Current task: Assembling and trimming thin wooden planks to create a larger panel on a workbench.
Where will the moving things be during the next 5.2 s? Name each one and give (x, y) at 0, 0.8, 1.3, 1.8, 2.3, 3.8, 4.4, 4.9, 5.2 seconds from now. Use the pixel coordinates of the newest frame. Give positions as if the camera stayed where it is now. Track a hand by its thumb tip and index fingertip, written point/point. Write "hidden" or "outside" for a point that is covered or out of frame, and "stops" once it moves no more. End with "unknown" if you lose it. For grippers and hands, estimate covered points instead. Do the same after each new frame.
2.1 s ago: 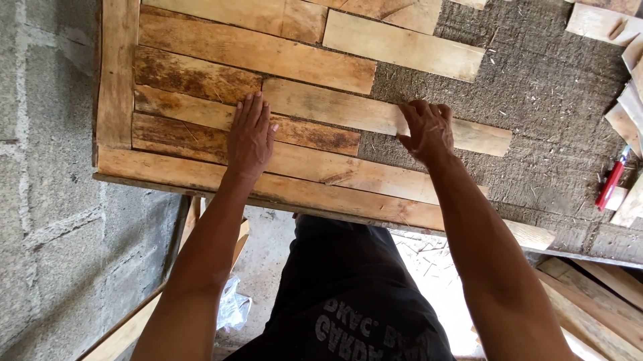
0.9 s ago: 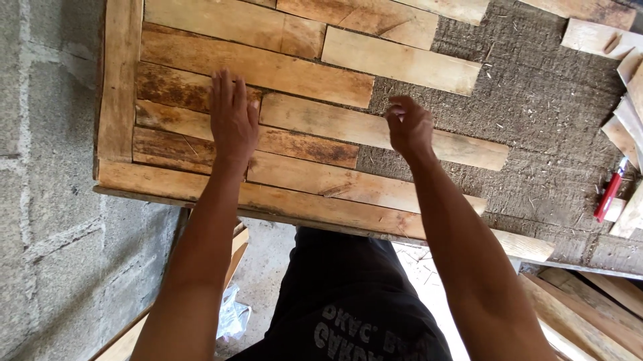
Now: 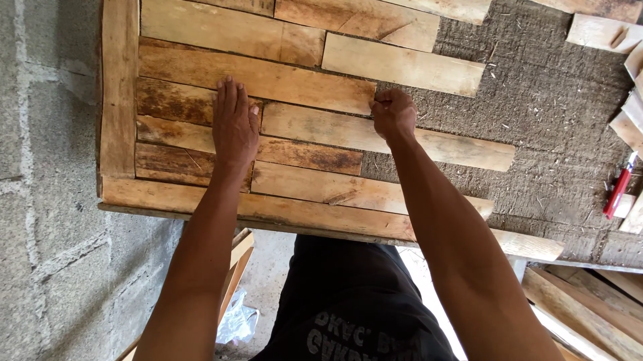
left hand: (254, 105)/(239, 83) (263, 103)/(246, 82) (346, 89)/(337, 59) (345, 82)/(331, 55) (343, 78)/(328, 53) (308, 30)/(286, 5) (304, 29)/(283, 5) stops
right hand: (371, 105)/(375, 103) (397, 101)/(402, 96) (432, 107)/(442, 68) (431, 102)/(439, 65) (434, 101)/(440, 63) (441, 63)/(451, 32) (442, 61)/(452, 29) stops

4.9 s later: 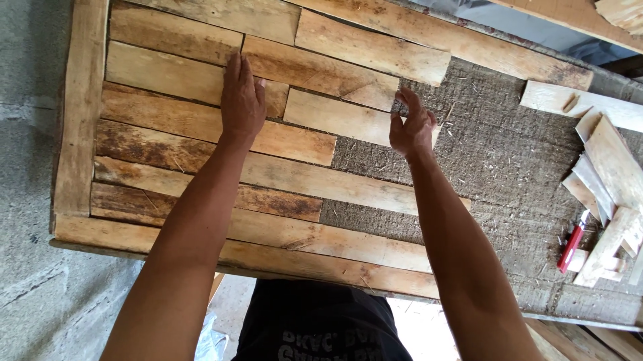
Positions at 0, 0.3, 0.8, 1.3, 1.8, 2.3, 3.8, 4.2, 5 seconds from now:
left hand: (261, 80)/(242, 57) (259, 79)/(241, 56) (263, 73)/(240, 49) (317, 68)/(305, 41) (316, 65)/(302, 39) (315, 65)/(302, 37) (289, 82)/(249, 58) (286, 81)/(247, 59) (300, 136)/(294, 113)
right hand: (396, 117)/(404, 87) (396, 115)/(403, 87) (405, 113)/(412, 86) (440, 108)/(453, 83) (438, 107)/(450, 84) (436, 106)/(452, 83) (408, 109)/(414, 94) (408, 109)/(416, 94) (454, 146)/(463, 134)

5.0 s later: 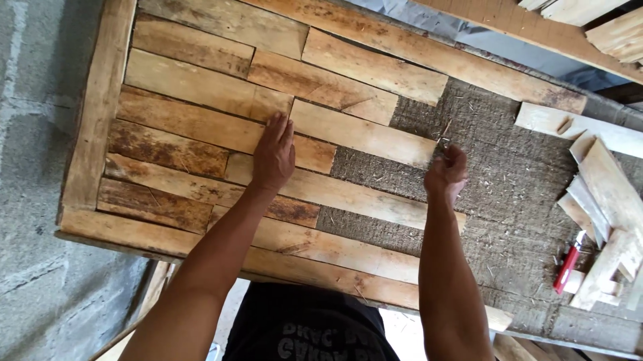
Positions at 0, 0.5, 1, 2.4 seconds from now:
left hand: (293, 139)/(288, 117) (287, 149)/(274, 124) (244, 178)/(219, 162) (238, 242)/(213, 223)
right hand: (441, 158)/(449, 147) (406, 172)/(408, 160) (364, 194)/(370, 169) (369, 209)/(371, 180)

